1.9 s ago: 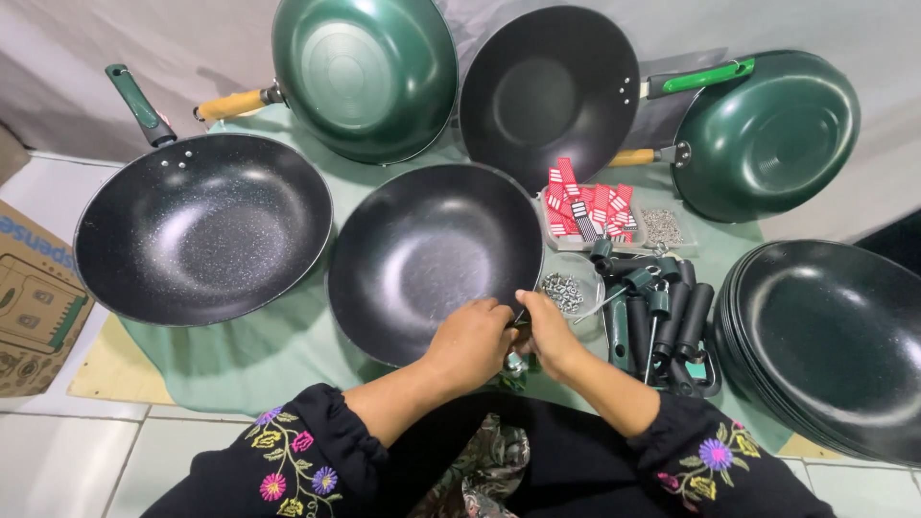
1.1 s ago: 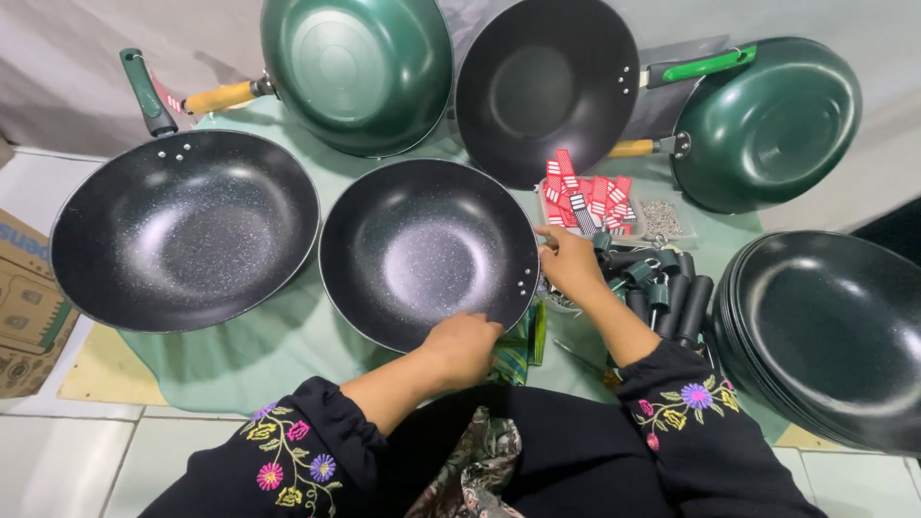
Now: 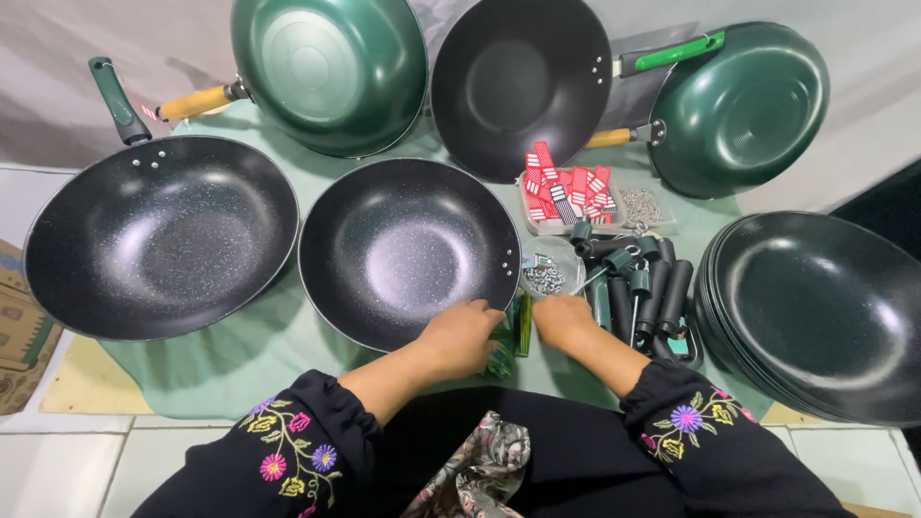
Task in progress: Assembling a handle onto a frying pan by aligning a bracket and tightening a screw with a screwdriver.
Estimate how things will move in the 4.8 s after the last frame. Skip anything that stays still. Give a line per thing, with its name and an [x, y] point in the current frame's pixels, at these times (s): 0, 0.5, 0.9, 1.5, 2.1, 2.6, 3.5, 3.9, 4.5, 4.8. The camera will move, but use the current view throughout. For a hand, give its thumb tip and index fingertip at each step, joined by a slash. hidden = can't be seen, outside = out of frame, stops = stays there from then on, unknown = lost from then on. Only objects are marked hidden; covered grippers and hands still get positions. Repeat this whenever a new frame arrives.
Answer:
yellow-handled screwdriver: [575, 367] [580, 377] [506, 393] [557, 266] [468, 243] [474, 252] [477, 251] stops
left hand: [490, 345]/[496, 319] [481, 344]/[482, 317] [518, 360]/[505, 332] [510, 273]/[511, 273] [441, 267]/[445, 258] [443, 278]/[451, 269] [453, 278]/[458, 266] stops
right hand: [546, 328]/[548, 324] [533, 334]/[528, 328] [513, 325]/[514, 316] [549, 231]/[554, 223] [522, 255]/[522, 251] [516, 254]/[518, 251] [521, 260]/[519, 266] stops

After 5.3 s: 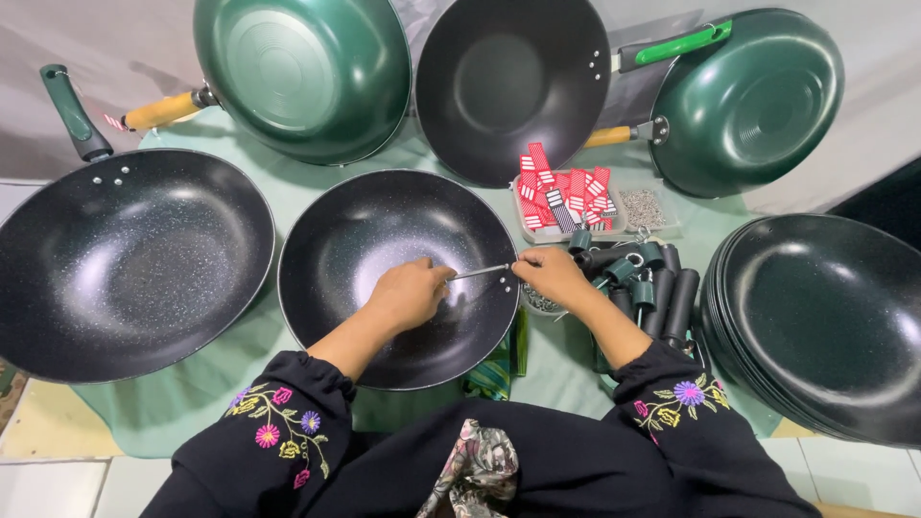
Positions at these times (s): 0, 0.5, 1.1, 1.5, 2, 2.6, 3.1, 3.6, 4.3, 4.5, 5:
left hand: [441, 291]/[450, 275] [435, 294]/[442, 274] [436, 294]/[437, 276] [441, 298]/[446, 280] [438, 299]/[444, 278] [434, 304]/[438, 288] stops

